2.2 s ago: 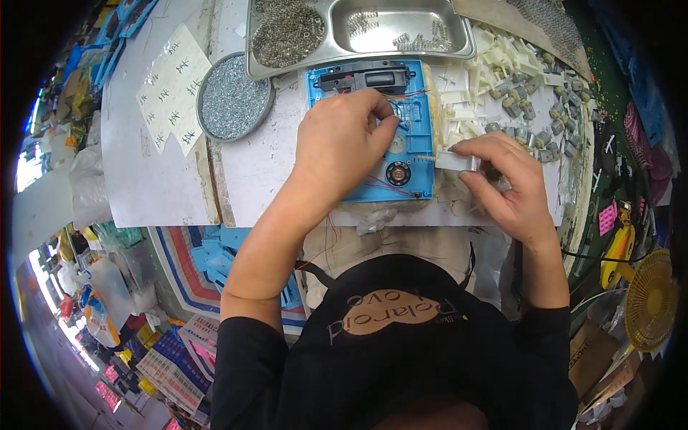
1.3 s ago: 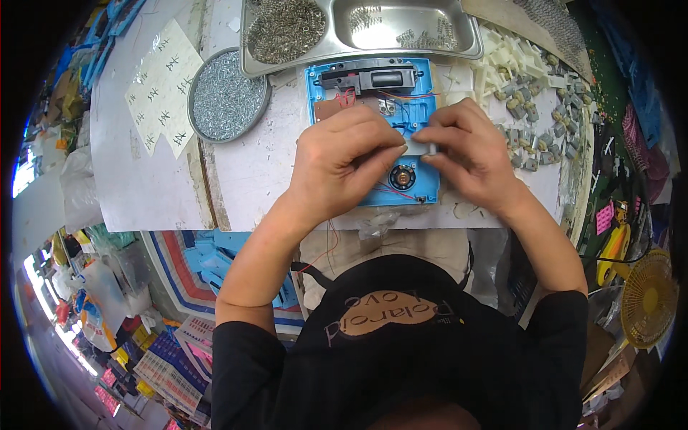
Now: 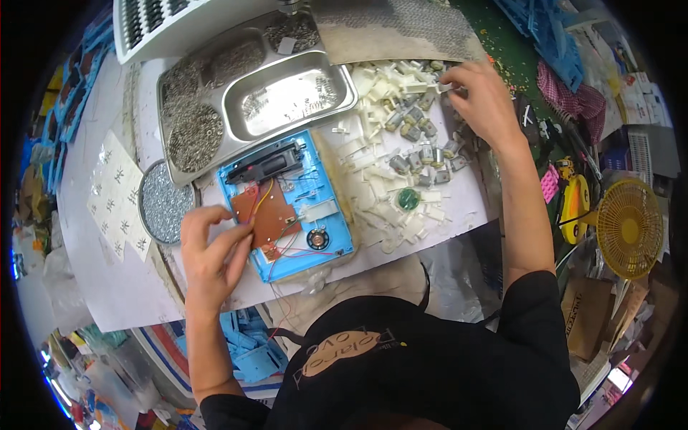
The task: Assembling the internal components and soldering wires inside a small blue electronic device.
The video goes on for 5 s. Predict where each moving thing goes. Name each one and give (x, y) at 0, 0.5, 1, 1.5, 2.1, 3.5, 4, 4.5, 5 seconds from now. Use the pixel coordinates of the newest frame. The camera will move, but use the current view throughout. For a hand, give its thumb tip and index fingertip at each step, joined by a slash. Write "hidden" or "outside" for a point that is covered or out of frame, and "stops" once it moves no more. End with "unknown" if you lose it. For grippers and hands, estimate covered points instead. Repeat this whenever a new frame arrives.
small silver motor: hidden hidden (432, 162) (473, 119) (448, 155) (365, 242) (359, 262) (354, 257) (373, 190)
left hand: (247, 236)/(245, 226) (356, 211)/(367, 202) (437, 172)/(405, 170) (403, 40)/(384, 35) (407, 30)/(405, 26) (358, 267)/(341, 246) (345, 270)/(335, 264) (312, 271)/(313, 265) (269, 201)/(282, 170)
right hand: (454, 90)/(450, 83) (427, 100)/(421, 85) (433, 179)/(440, 150) (485, 125)/(485, 128) (450, 174)/(444, 145) (370, 263)/(354, 225) (368, 269)/(357, 259) (367, 263)/(353, 255) (378, 195)/(370, 183)

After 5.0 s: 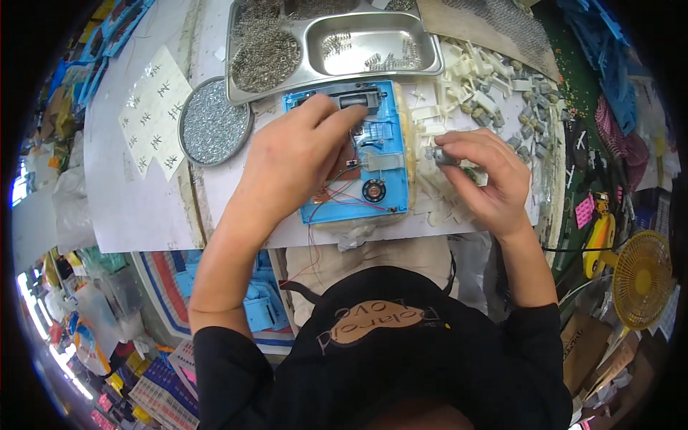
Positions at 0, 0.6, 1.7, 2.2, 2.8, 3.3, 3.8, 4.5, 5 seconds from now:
small silver motor: (445, 157) (443, 125) hidden (387, 133) stops
black soldering iron: hidden hidden hidden hidden hidden hidden (628, 238) (472, 183) (472, 184)
thin yellow wire: hidden hidden (333, 140) (353, 116) (378, 118) (379, 122) (385, 122) stops
left hand: (335, 140)/(360, 112) (347, 158)/(353, 144) (353, 188)/(354, 176) (316, 106)/(325, 93) (366, 125)/(369, 111) (371, 132)/(369, 125) (372, 131)/(372, 121) (373, 131)/(375, 121) (374, 131)/(378, 121)
right hand: (447, 163)/(449, 147) (438, 141)/(444, 116) (354, 135)/(351, 124) (374, 125)/(376, 113) (387, 125)/(397, 115) (592, 181)/(597, 175) (634, 251)/(633, 234) (463, 195)/(471, 169) (462, 194)/(471, 170)

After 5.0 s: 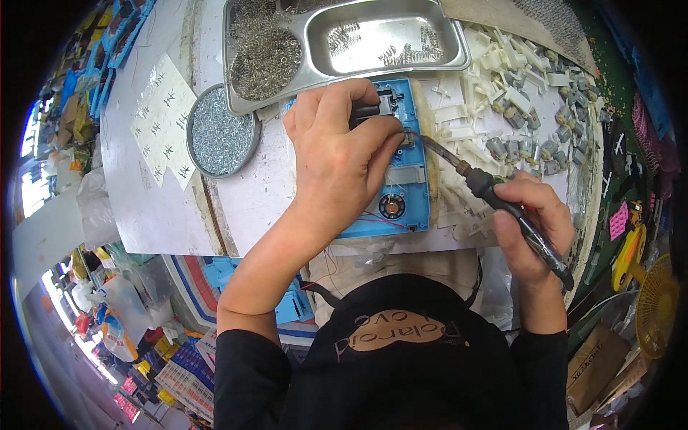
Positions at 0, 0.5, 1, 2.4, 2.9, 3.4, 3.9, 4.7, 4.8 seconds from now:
black soldering iron: (501, 204) (493, 204) (494, 207) (505, 214) (493, 215) (504, 216) (515, 213) (517, 196) (517, 186)
left hand: (390, 138)/(393, 127) (389, 138)/(392, 127) (390, 138)/(391, 127) (393, 153)/(394, 141) (395, 152)/(395, 144) (396, 151)/(393, 143) (394, 158)/(391, 144) (350, 151)/(366, 133) (354, 145)/(369, 125)
right hand: (488, 215)/(500, 187) (479, 214)/(491, 187) (479, 215)/(492, 192) (491, 224)/(504, 200) (480, 224)/(490, 202) (491, 227)/(504, 203) (501, 224)/(515, 201) (509, 208)/(523, 174) (509, 202)/(525, 165)

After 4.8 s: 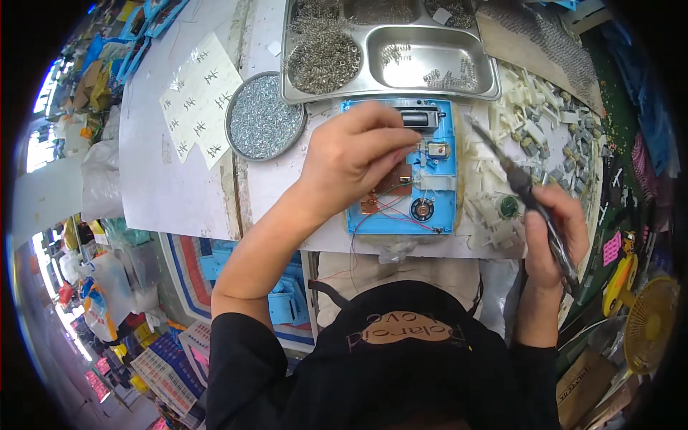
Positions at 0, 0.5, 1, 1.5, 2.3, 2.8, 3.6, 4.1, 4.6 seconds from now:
black soldering iron: (530, 201) (439, 106) (440, 115) (442, 122) (508, 174) (484, 202) stops
thin red wire: (419, 137) (405, 130) stops
left hand: (396, 150)/(415, 134) (407, 139)/(402, 134) (404, 143)/(401, 135) (403, 146)/(399, 138) (401, 143)/(391, 141) (394, 141)/(387, 140) stops
right hand: (522, 214)/(538, 184) (420, 129)/(417, 79) (415, 133)/(415, 82) (417, 133)/(418, 90) (484, 178)/(503, 151) (468, 205)/(480, 187) stops

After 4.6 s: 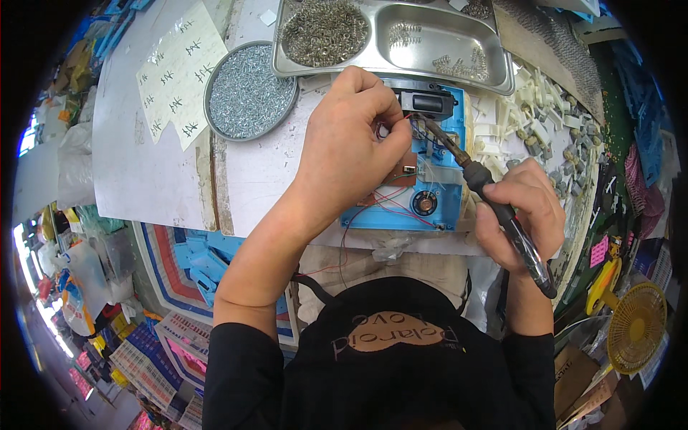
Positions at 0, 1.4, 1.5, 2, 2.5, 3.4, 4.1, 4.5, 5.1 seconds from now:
black soldering iron: (495, 201) (496, 194) (495, 193) (495, 191) (506, 199) (528, 209) (543, 200) (475, 153) (513, 243)
thin red wire: (410, 116) (409, 116) (409, 115) (409, 116) (409, 115) (405, 115) (381, 115) stops
thin white wire: hidden hidden hidden hidden hidden hidden (439, 165) (443, 162) (425, 190)
left hand: (397, 123)/(389, 122) (403, 126)/(391, 126) (402, 123)/(391, 124) (404, 125)/(391, 126) (401, 122)/(392, 123) (402, 126)/(390, 125) (425, 165)/(428, 159) (427, 166)/(425, 158) (407, 190)/(414, 178)
right hand: (476, 200)/(492, 185) (481, 195)/(492, 175) (481, 193)/(490, 175) (480, 191)/(489, 173) (496, 206)/(508, 189) (513, 218)/(534, 202) (512, 206)/(536, 173) (451, 168)/(466, 132) (504, 252)/(513, 237)

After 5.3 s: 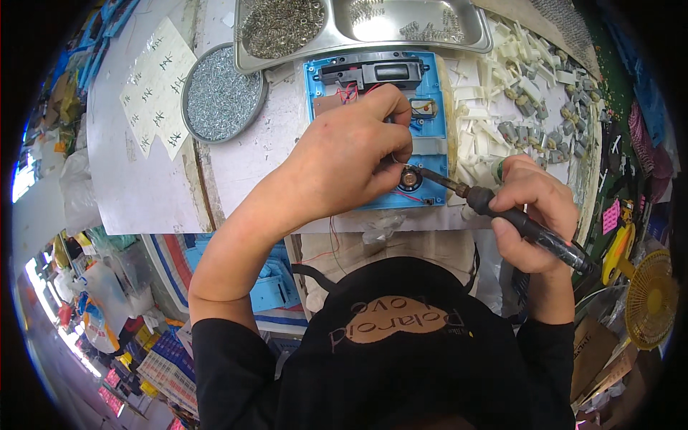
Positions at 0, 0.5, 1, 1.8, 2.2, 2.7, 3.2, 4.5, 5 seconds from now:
black soldering iron: (505, 211) (508, 207) (519, 210) (516, 215) (521, 216) (507, 213) (508, 211) hidden hidden
left hand: (391, 166)/(396, 155) (394, 166)/(396, 158) (390, 168)/(395, 155) (393, 169)/(404, 161) (390, 167)/(402, 158) (391, 170)/(402, 162) (394, 170)/(404, 162) (371, 173)/(394, 152) (362, 165)/(373, 149)
right hand: (496, 219)/(501, 202) (496, 216)/(502, 193) (510, 223)/(519, 196) (504, 225)/(514, 206) (511, 228)/(521, 204) (497, 221)/(504, 202) (497, 218)/(504, 198) (638, 207)/(632, 187) (413, 187)/(427, 178)

